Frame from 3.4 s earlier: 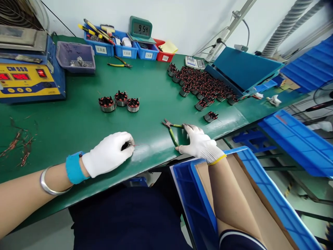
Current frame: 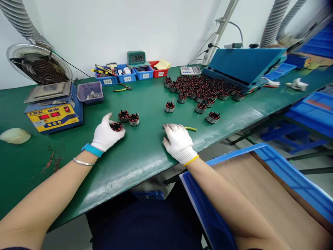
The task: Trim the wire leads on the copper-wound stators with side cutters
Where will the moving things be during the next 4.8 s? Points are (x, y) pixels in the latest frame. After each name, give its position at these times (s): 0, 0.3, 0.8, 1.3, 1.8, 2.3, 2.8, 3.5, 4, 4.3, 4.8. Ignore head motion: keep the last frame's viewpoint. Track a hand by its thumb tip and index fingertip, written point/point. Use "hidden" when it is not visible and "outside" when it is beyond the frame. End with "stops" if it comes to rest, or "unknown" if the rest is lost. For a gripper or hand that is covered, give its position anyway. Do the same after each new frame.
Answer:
green-handled side cutters: (181, 128) (173, 132) stops
copper-wound stator: (116, 128) (131, 162) (134, 161) (132, 157) (138, 153) (136, 155) (136, 157) (136, 158) stops
left hand: (126, 129)/(112, 113) (135, 173)/(122, 134) (132, 174)/(128, 134) (136, 166)/(129, 132) (143, 163)/(131, 131) (135, 162)/(132, 130) (133, 163)/(132, 130) (136, 163)/(135, 133) (139, 163)/(141, 157) (139, 162)/(139, 157) (137, 162)/(136, 159)
right hand: (165, 139)/(164, 126) (155, 156)/(157, 137) (142, 174)/(143, 153) (143, 159)/(149, 160) (146, 154)/(151, 154) (143, 148)/(147, 151) (142, 146)/(146, 150) (143, 166)/(145, 158) (146, 156)/(148, 161) (144, 162)/(147, 164) (142, 157)/(145, 162)

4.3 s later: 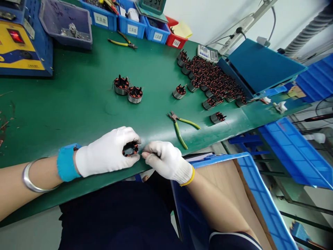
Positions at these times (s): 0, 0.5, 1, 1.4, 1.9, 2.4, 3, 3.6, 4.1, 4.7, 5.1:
copper-wound stator: (131, 149) (132, 149) (132, 151) (130, 153) (131, 152) (132, 151) (135, 146) (140, 153) (139, 159) (128, 143) (117, 140)
left hand: (137, 155)/(137, 147) (135, 154)/(133, 149) (135, 154)/(133, 152) (136, 153)/(138, 152) (136, 153)/(138, 153) (135, 154)/(137, 152) (135, 141)/(134, 123) (128, 174)/(123, 170) (127, 187)/(126, 173) (132, 150)/(135, 135) (121, 149)/(123, 139)
right hand: (144, 155)/(145, 158) (142, 149)/(144, 155) (142, 147)/(146, 156) (149, 149)/(153, 159) (138, 156)/(143, 156) (141, 154)/(142, 158) (145, 148)/(144, 153) (155, 147)/(153, 152) (149, 155)/(149, 159) (141, 152)/(140, 134) (167, 139)/(173, 127)

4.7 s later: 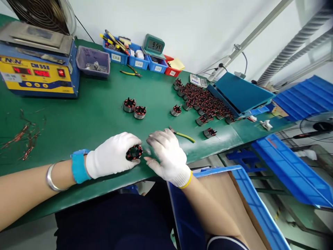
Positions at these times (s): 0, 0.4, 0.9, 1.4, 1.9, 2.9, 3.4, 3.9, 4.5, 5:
green-handled side cutters: (178, 135) (174, 138) (174, 141) (163, 150) (144, 166) (186, 140) (175, 134) stops
copper-wound stator: (134, 152) (126, 149) (126, 145) (128, 144) (130, 145) (135, 126) (171, 114) stops
copper-wound stator: (139, 112) (139, 112) (139, 112) (139, 112) (139, 112) (139, 112) (139, 112) (142, 123) (133, 152) (130, 151)
left hand: (138, 157)/(141, 145) (129, 156)/(130, 148) (133, 146)/(130, 149) (134, 144)/(131, 147) (133, 144)/(131, 148) (143, 137)/(136, 126) (145, 145)/(135, 123) (145, 127)/(144, 125) (140, 159)/(138, 128) (130, 157)/(142, 129)
right hand: (146, 159)/(146, 143) (167, 150)/(171, 139) (175, 151)/(181, 145) unknown

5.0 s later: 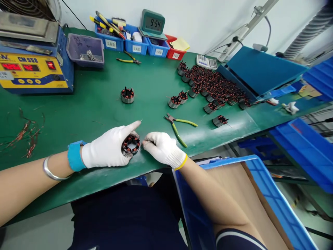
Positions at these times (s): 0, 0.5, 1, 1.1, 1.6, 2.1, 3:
copper-wound stator: (131, 144) (132, 141) (131, 144) (132, 145) (132, 145) (133, 146) (135, 151)
left hand: (130, 151)/(141, 120) (143, 148)/(131, 114) (136, 151)/(133, 113) (136, 152)/(133, 113) (134, 152)/(133, 112) (133, 152)/(135, 115) (139, 155)/(139, 152)
right hand: (144, 143)/(146, 147) (144, 143)/(146, 147) (147, 139)/(147, 140) (145, 135)/(146, 137) (139, 135)/(141, 137) (135, 159)/(142, 129) (146, 153)/(147, 158)

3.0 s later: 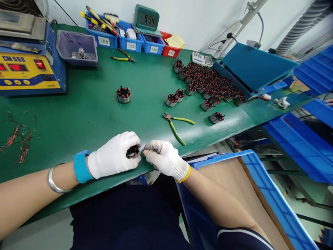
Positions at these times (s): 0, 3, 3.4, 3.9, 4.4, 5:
green-handled side cutters: (175, 123) (175, 123) (175, 123) (174, 124) (174, 125) (154, 162)
copper-wound stator: (133, 151) hidden (131, 144) (129, 141) (128, 137) (128, 137)
right hand: (145, 153)/(146, 158) (145, 144)/(144, 136) (158, 142)/(157, 141) (175, 143)/(184, 118) (177, 132)/(180, 125) (156, 174)/(143, 159)

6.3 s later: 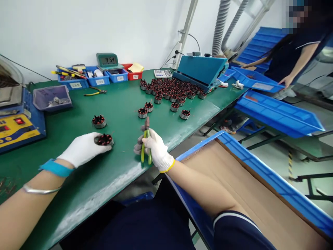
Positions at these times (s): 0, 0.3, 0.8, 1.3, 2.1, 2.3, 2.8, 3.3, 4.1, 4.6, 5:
green-handled side cutters: (147, 139) (159, 130) (154, 131) (152, 135) stops
copper-wound stator: (105, 141) (132, 107) stops
copper-wound stator: (99, 122) (99, 122) (99, 122) (116, 158) (121, 160) (122, 161) (121, 160) (122, 160) (124, 161) (124, 164) (123, 165)
left hand: (115, 141)/(110, 134) (151, 159)/(146, 134) (108, 126)/(92, 109) (122, 164)/(105, 135) (117, 168)/(119, 145) (120, 167)/(120, 148) (117, 165)/(117, 141) (116, 168)/(115, 137) (115, 172)/(114, 137) (118, 171)/(116, 138) (123, 169)/(126, 155)
right hand: (142, 142)/(142, 131) (152, 134)/(157, 120) (146, 138)/(147, 127) (127, 166)/(127, 144) (124, 169)/(132, 159) (123, 170)/(130, 164) (127, 164)/(132, 162) (128, 149)/(133, 155) (129, 152)/(134, 154) (123, 170)/(125, 157) (128, 164)/(130, 168)

